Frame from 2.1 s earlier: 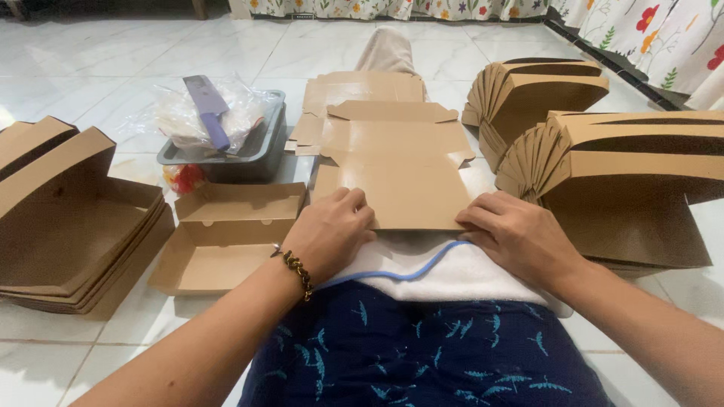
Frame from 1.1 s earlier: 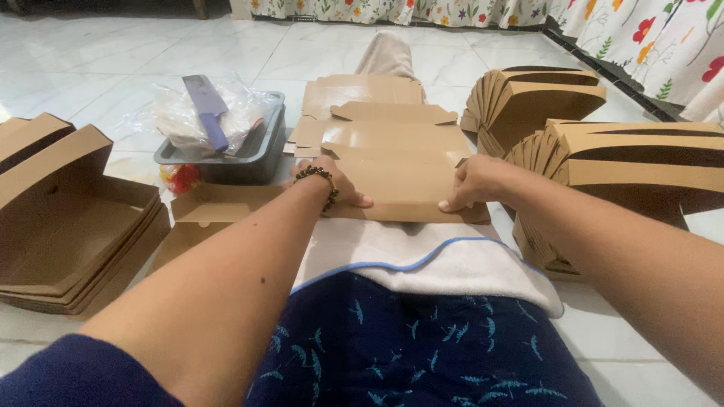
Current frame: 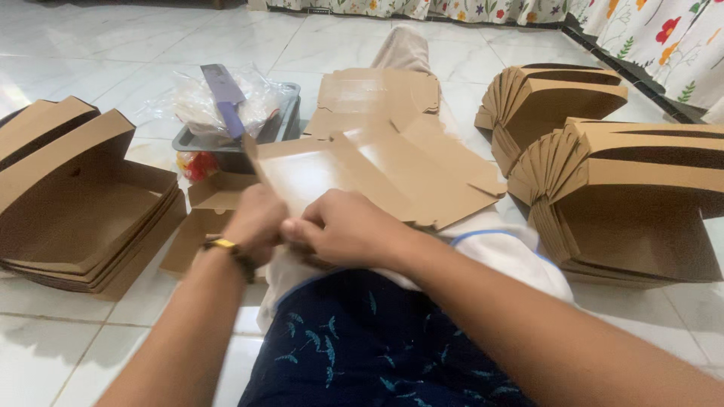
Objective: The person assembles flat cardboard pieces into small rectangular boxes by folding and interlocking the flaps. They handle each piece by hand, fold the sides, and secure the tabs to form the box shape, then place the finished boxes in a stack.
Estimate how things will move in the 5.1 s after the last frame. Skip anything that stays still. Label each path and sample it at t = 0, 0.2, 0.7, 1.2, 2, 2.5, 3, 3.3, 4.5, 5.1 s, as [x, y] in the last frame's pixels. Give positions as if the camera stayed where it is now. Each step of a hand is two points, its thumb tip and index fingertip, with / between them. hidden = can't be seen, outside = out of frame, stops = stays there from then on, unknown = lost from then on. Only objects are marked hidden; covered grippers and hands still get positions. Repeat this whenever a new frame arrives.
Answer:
bunch of flat cardboard box blanks: [379, 175] [365, 166] [357, 178] [367, 174] [399, 185] [395, 180] [369, 193] [362, 193] [417, 149] [413, 151]
left hand: [284, 201]/[294, 202] [244, 201]/[254, 192] [241, 180]/[247, 177] [327, 130]/[318, 94] [436, 201]/[405, 159] [435, 186]/[402, 138] [306, 118]/[313, 128] [256, 181]/[262, 180] [415, 196]/[409, 193] [407, 204]/[413, 197]
right hand: [297, 228]/[314, 241] [325, 198]/[329, 201] [340, 217]/[335, 192] [338, 225]/[333, 198] [460, 209]/[477, 219] [459, 198]/[469, 208] [466, 188]/[473, 208] [471, 185]/[467, 205] [449, 185]/[462, 169] [423, 218]/[423, 199]

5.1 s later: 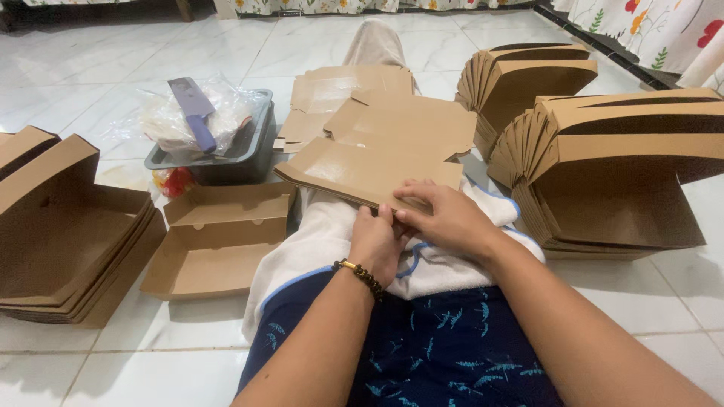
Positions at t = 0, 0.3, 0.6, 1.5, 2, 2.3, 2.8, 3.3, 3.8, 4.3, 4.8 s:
bunch of flat cardboard box blanks: [385, 150] [383, 150] [384, 152] [370, 171] [391, 199] [430, 192] stops
brown cardboard box blank with lid: hidden hidden hidden [377, 142] [381, 107] [398, 123] [363, 159] [351, 162] [350, 172] [347, 168] [348, 162]
left hand: [385, 203]/[391, 196] [388, 205]/[394, 196] [389, 205]/[397, 196] [367, 168]/[378, 159] [365, 147]/[383, 141] [304, 167]/[315, 163] [303, 128]/[281, 108] [409, 153]/[406, 149] [426, 164]/[422, 162] [427, 149]/[429, 141] [412, 156]/[409, 145]
right hand: [401, 216]/[400, 197] [407, 204]/[407, 189] [410, 203]/[413, 190] [410, 189]/[407, 160] [435, 205]/[449, 170] [517, 141]/[471, 146] [464, 164]/[452, 164] [491, 153]/[460, 154] [478, 140]/[464, 149] [430, 152]/[447, 125] [425, 150]/[450, 129]

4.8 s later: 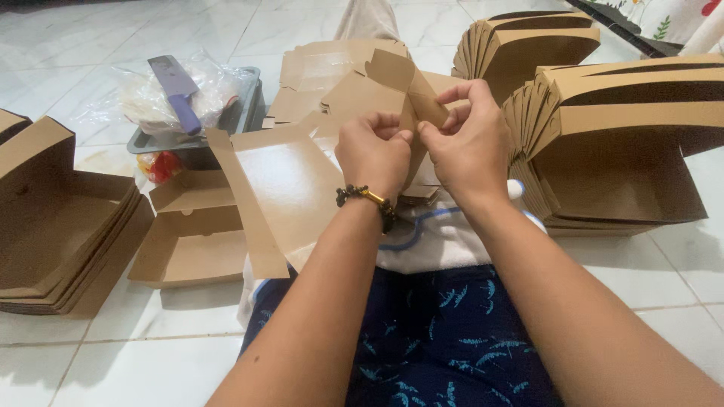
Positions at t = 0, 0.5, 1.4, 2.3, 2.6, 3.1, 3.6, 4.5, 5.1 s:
brown cardboard box blank with lid: [339, 141] [337, 136] [335, 144] [323, 127] [339, 120] [355, 114] [358, 111] [360, 117] [353, 128]
left hand: [407, 133]/[403, 122] [412, 119]/[402, 118] [407, 124]/[397, 117] [313, 93]/[316, 71] [353, 115]/[357, 98] [376, 127]/[375, 113] [370, 106]/[370, 104] [399, 145]/[389, 97] [275, 157]/[291, 159]
right hand: [420, 127]/[446, 104] [432, 116]/[436, 110] [422, 102]/[411, 102] [367, 159]/[362, 109] [371, 138]/[381, 134] [392, 123]/[409, 124] [392, 118]/[397, 107] [411, 136]/[397, 171] [457, 136]/[437, 144]

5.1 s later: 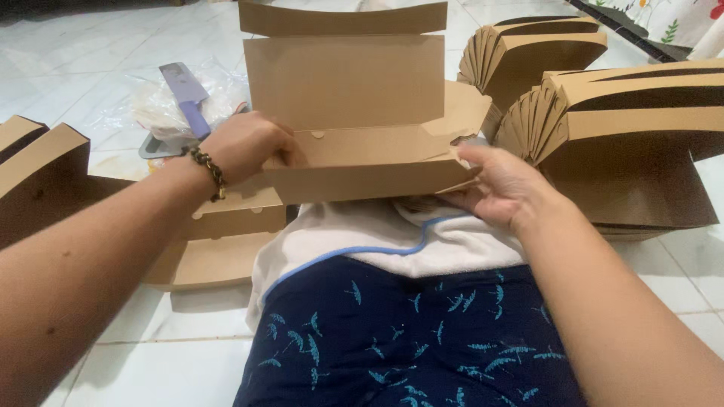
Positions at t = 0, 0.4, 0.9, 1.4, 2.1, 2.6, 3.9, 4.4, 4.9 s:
brown cardboard box blank with lid: [356, 130] [389, 107] [389, 89] [326, 103] [324, 98] [334, 83] [340, 62] [340, 79] [381, 80]
left hand: [279, 160]/[295, 162] [305, 59]/[310, 68] [455, 123]/[452, 130] [392, 96]/[386, 119] [363, 96]/[350, 85] [373, 109]/[370, 94] [367, 72]/[375, 76] [406, 75]/[401, 81] [380, 162]/[399, 150]
right hand: [460, 138]/[441, 145] [473, 161]/[482, 129] [492, 103]/[467, 92] [382, 171]/[405, 100] [408, 146]/[408, 81] [396, 113]/[413, 117] [417, 79]/[436, 113] [444, 92]/[427, 145] [418, 106]/[424, 117]

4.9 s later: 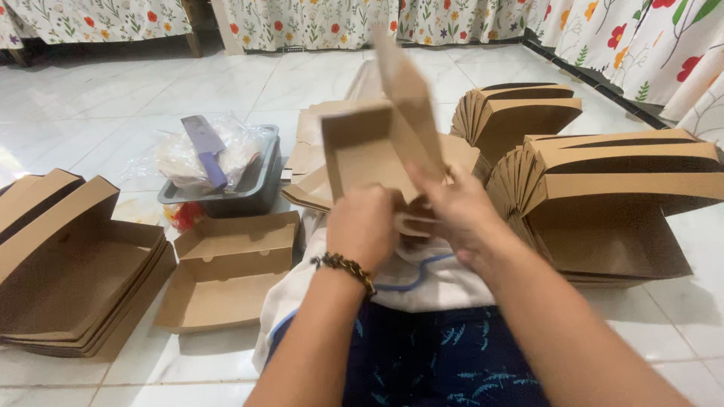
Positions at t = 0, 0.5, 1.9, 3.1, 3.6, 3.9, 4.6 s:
brown cardboard box blank with lid: [385, 141] [407, 167] [357, 173] [373, 165] [368, 173] [353, 144] [404, 161]
left hand: [383, 212]/[400, 201] [395, 238]/[400, 229] [404, 182]/[396, 185] [403, 177]/[396, 177] [396, 171]/[388, 163] [410, 160]/[408, 156] [311, 192]/[326, 192]
right hand: [417, 165]/[422, 172] [444, 213]/[432, 209] [424, 181]/[422, 177] [432, 158]/[398, 168] [406, 155]/[400, 156] [426, 152]/[417, 155] [484, 174]/[461, 175]

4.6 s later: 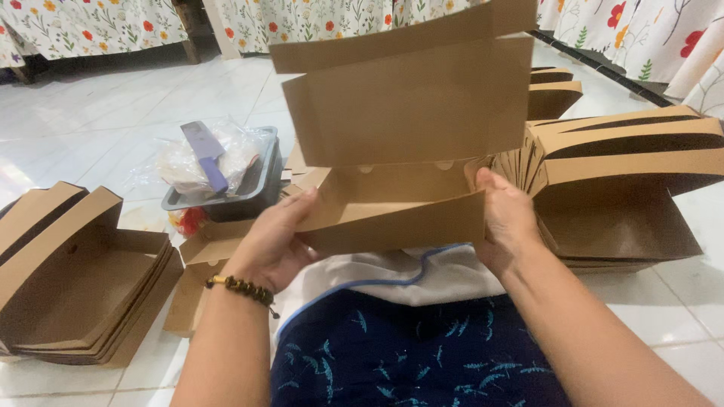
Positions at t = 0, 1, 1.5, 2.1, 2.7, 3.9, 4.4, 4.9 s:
brown cardboard box blank with lid: [402, 158] [387, 204] [417, 225] [414, 156] [381, 163] [341, 170] stops
left hand: [311, 195]/[326, 193] [341, 188]/[341, 134] [385, 209]/[388, 154] [407, 127]/[400, 143] [414, 154]/[401, 150] [399, 165]/[398, 169] [396, 169]/[394, 170] [391, 163]/[392, 160]
right hand: [482, 168]/[459, 170] [467, 213]/[460, 198] [477, 194]/[493, 139] [501, 157]/[482, 150] [429, 170]/[432, 158] [411, 161]/[419, 159] [409, 170]/[409, 166] [406, 175]/[404, 169]

